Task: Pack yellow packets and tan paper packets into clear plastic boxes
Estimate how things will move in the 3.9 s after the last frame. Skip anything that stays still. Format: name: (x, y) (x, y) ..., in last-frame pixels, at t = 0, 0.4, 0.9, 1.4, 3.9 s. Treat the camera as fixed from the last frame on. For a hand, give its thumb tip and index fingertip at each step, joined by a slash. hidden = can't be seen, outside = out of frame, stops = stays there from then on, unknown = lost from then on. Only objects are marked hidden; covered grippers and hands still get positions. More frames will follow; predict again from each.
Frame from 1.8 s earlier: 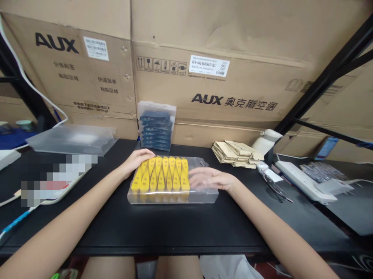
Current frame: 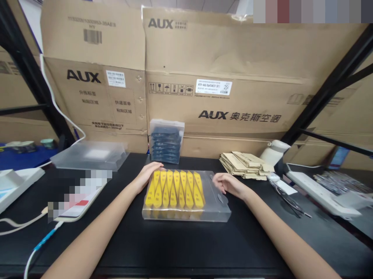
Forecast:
clear plastic box of yellow packets: (184, 195) (185, 194) (187, 192) (187, 190) (201, 163)
left hand: (162, 163)/(163, 165) (163, 168)/(164, 167) (164, 168)/(166, 169) (159, 158)/(163, 166) (197, 154)/(212, 154)
right hand: (216, 179)/(214, 181) (215, 171)/(212, 173) (209, 181)/(209, 182) (211, 168)/(213, 170) (216, 163)/(205, 162)

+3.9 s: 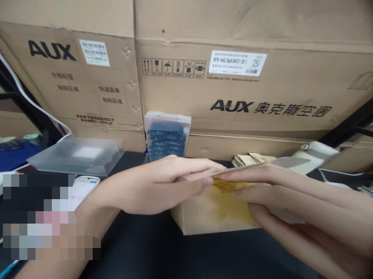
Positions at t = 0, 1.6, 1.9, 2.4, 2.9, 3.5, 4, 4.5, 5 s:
clear plastic box of yellow packets: (219, 201) (216, 186) (222, 184) (222, 184) (218, 180) (211, 180) (216, 183) (220, 184) (220, 185)
left hand: (212, 184)/(239, 184) (207, 200)/(225, 188) (208, 192)/(228, 178) (213, 193)/(225, 159) (211, 187)/(218, 166) (194, 176)/(205, 161) (190, 178)/(206, 159) (192, 177)/(210, 160) (209, 184)/(217, 171)
right hand: (251, 208)/(229, 203) (231, 199)/(232, 185) (232, 186)/(251, 186) (228, 187)/(256, 183) (224, 185)/(226, 172) (257, 167)/(248, 155) (262, 188)/(257, 186) (255, 171)/(247, 163) (235, 190)/(235, 183)

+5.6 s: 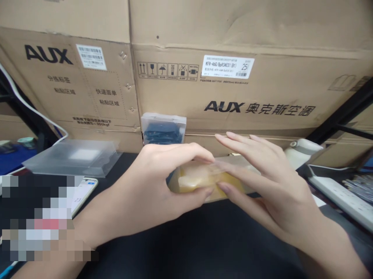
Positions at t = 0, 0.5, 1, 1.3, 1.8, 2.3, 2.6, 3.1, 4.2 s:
clear plastic box of yellow packets: (210, 178) (210, 181) (211, 181) (213, 179) (210, 179) (210, 177) (209, 176) (208, 175) (203, 168)
left hand: (211, 187)/(217, 167) (206, 184)/(215, 169) (209, 181)/(216, 167) (206, 180)/(213, 162) (204, 171)/(207, 157) (200, 170)/(206, 155) (196, 172)/(202, 153) (198, 175)/(206, 151) (197, 182)/(212, 159)
right hand: (224, 182)/(216, 174) (231, 176)/(223, 179) (229, 171)/(227, 176) (223, 177)/(229, 180) (219, 176)/(210, 178) (217, 176)/(208, 182) (222, 180)/(207, 176) (217, 174)/(204, 178) (217, 168)/(205, 168)

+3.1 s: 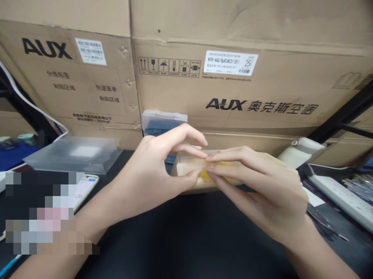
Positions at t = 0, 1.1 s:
clear plastic box of yellow packets: (210, 172) (204, 166)
left hand: (200, 172)/(208, 148) (198, 179)/(213, 156)
right hand: (218, 171)/(205, 175) (219, 166)/(207, 166)

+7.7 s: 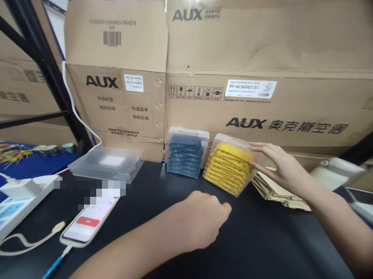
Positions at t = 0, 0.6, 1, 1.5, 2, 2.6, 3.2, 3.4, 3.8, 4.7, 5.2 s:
clear plastic box of yellow packets: (230, 165) (223, 157) stops
empty clear plastic box with white label: (107, 163) (107, 163) (107, 163) (102, 165) (145, 192) (207, 220) (206, 214) (207, 241) (200, 245) (197, 213) (189, 202)
left hand: (218, 220)/(220, 217) (201, 199)/(204, 191) (168, 165)/(167, 154) (128, 172)/(129, 161) (148, 193)/(149, 185) (285, 261)/(272, 224) (182, 187)/(179, 177) (184, 193)/(183, 181) (178, 192)/(180, 179) (173, 185)/(174, 170) (168, 180)/(166, 167)
right hand: (253, 162)/(249, 149) (244, 168)/(246, 149) (253, 202)/(256, 191) (251, 203)/(254, 193) (253, 201)/(253, 192) (249, 194)/(249, 192) (238, 206)/(233, 198) (242, 211)/(241, 218) (233, 221)/(239, 231) (238, 207)/(228, 202) (230, 240)/(227, 198)

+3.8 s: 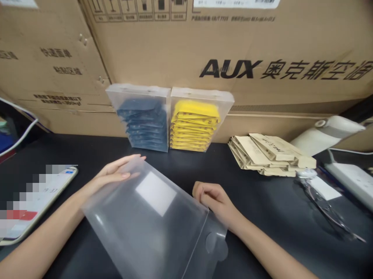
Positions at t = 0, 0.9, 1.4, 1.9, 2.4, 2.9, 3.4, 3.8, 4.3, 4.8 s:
empty clear plastic box with white label: (153, 225) (145, 210) (138, 194) (147, 204) (143, 208) (149, 200) (148, 202) (149, 207) (144, 215) (141, 241)
left hand: (132, 172)/(140, 154) (123, 164)/(128, 145) (119, 158)/(122, 142) (131, 163)/(132, 149) (131, 164)/(133, 150) (132, 166)/(133, 153) (131, 166)/(132, 154) (132, 168)/(136, 153) (131, 167)/(135, 150) (136, 176)/(143, 155)
right hand: (195, 196)/(200, 206) (203, 181)/(195, 176) (190, 215)/(193, 172) (181, 228)/(194, 171) (193, 223)/(205, 168) (202, 187)/(201, 179) (209, 185)/(205, 171) (208, 191)/(209, 168) (205, 190)/(205, 184) (193, 208)/(212, 223)

